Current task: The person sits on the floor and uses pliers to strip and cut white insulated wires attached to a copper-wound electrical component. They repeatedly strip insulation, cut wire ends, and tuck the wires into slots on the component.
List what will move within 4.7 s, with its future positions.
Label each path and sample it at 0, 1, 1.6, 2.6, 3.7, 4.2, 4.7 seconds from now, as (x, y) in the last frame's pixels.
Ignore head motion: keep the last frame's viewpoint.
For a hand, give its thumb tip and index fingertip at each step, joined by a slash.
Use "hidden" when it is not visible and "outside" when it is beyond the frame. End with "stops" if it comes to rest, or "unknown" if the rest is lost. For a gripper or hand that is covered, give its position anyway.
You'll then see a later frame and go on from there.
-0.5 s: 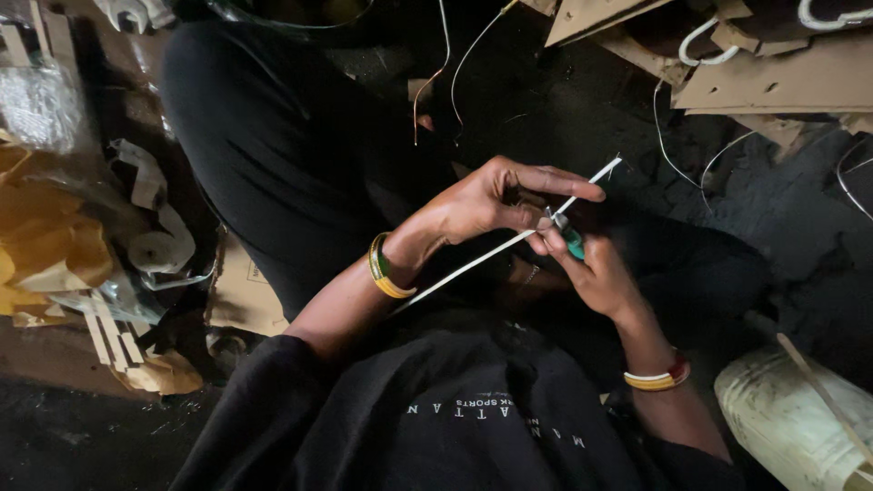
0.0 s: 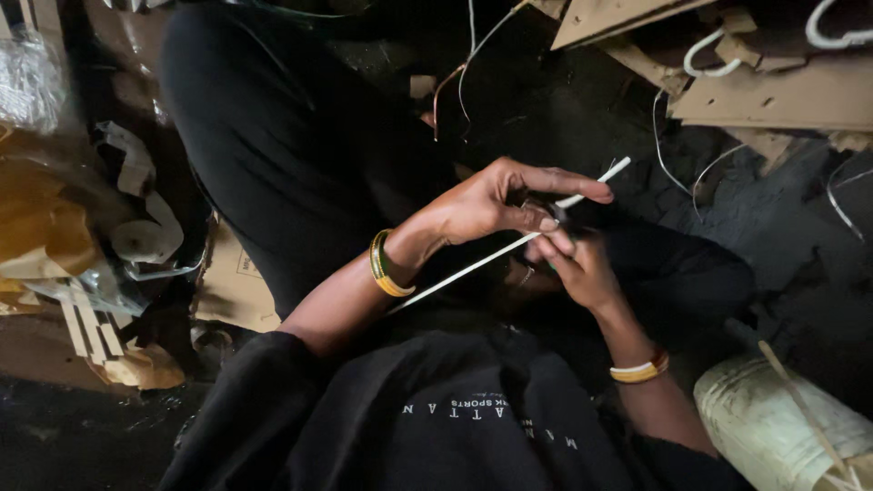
green-handled cutting pliers: (563, 226) (527, 268) (580, 311) stops
long white insulating sleeve: (516, 244) (522, 229) (538, 289) (538, 289) hidden hidden hidden
short white sleeve piece: hidden hidden (631, 277) (770, 230) (715, 263) (718, 264) (744, 231)
thin coil lead wire: hidden hidden hidden (799, 176) (789, 190) (785, 189) (792, 169)
left hand: (546, 224)/(597, 191) (555, 199)/(601, 157) (593, 295)/(645, 291) (801, 134)/(789, 119) outside outside outside/(868, 123)
right hand: (540, 240)/(536, 230) (505, 273)/(518, 254) (645, 278)/(654, 257) (805, 197)/(794, 202) (725, 236)/(729, 218) (728, 237)/(733, 218) (773, 208)/(783, 195)

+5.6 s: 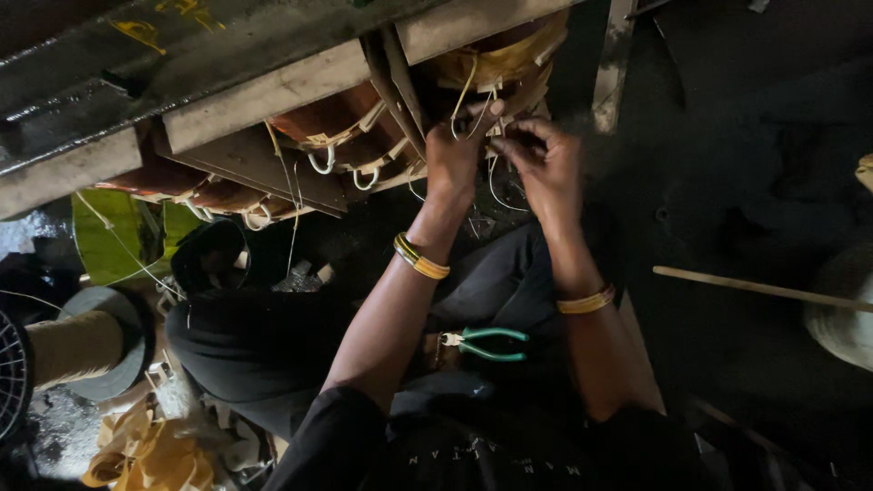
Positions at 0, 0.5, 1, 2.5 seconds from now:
short white sleeve piece: (506, 143) (504, 124) (507, 116) (501, 108)
thin coil lead wire: (491, 177) (489, 181) (494, 192) (513, 169)
left hand: (497, 108)/(494, 110) (494, 113)/(503, 108) (500, 116)/(511, 128) (463, 177)/(457, 165)
right hand: (500, 138)/(501, 127) (501, 123)/(496, 118) (515, 151)/(509, 152) (486, 154)/(486, 154)

